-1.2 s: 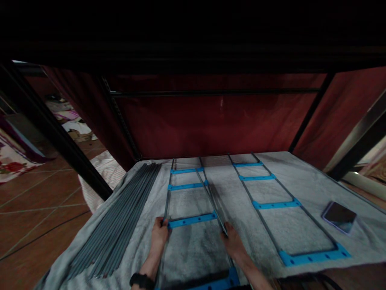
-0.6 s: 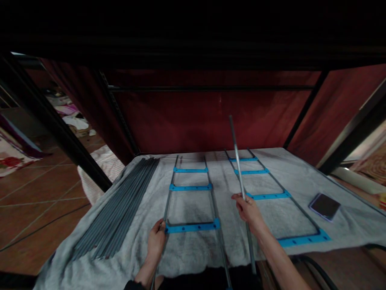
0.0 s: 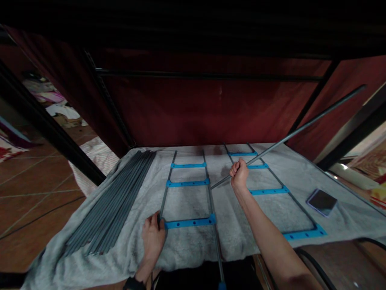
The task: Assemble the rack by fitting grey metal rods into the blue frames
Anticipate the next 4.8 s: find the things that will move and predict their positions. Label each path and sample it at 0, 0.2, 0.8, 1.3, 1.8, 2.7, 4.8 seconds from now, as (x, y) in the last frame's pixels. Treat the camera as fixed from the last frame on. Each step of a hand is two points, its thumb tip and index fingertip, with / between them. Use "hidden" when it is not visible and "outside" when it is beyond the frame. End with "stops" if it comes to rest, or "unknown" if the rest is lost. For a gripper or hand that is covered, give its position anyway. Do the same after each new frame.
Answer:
grey metal rod: (279, 143) (273, 130) (239, 111) (230, 109) (226, 111) (218, 114) (215, 111)
left hand: (161, 218)/(158, 212) (170, 208)/(168, 199) (180, 191)/(180, 182) (180, 191)/(180, 182) (180, 191)/(180, 182) (206, 186)/(208, 186) (181, 190)/(181, 182)
right hand: (240, 159)/(239, 169) (230, 154)/(229, 164) (208, 154)/(211, 163) (202, 161)/(206, 168) (203, 161)/(206, 167) (201, 162)/(205, 167) (202, 165)/(203, 170)

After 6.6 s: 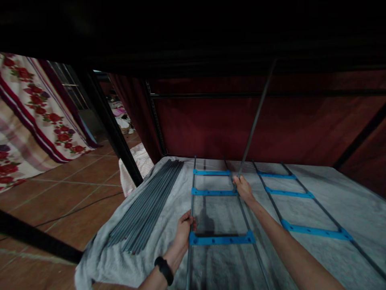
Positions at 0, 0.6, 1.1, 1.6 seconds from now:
grey metal rod: (253, 129) (245, 146) (247, 144) (242, 143)
ladder-like frame with blue crossbars: (220, 226) (213, 232) stops
left hand: (194, 218)/(195, 215) (160, 219)/(164, 211) (156, 215)/(158, 210) (161, 209)/(163, 207)
right hand: (235, 177)/(235, 183) (231, 191)/(230, 193) (231, 191)/(231, 195) (237, 200)/(235, 196)

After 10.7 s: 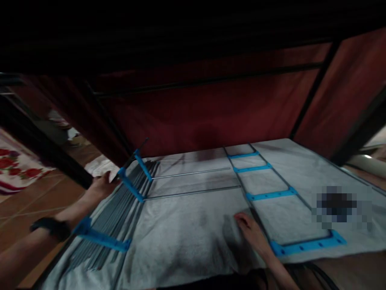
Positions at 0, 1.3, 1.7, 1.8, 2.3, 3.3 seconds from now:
ladder-like frame with blue crossbars: (115, 219) (148, 165) stops
ladder-like frame with blue crossbars: (267, 188) (267, 188) (277, 183) (283, 180) (292, 209) (273, 207)
left hand: (125, 172)/(119, 171) (204, 202)/(207, 190) unknown

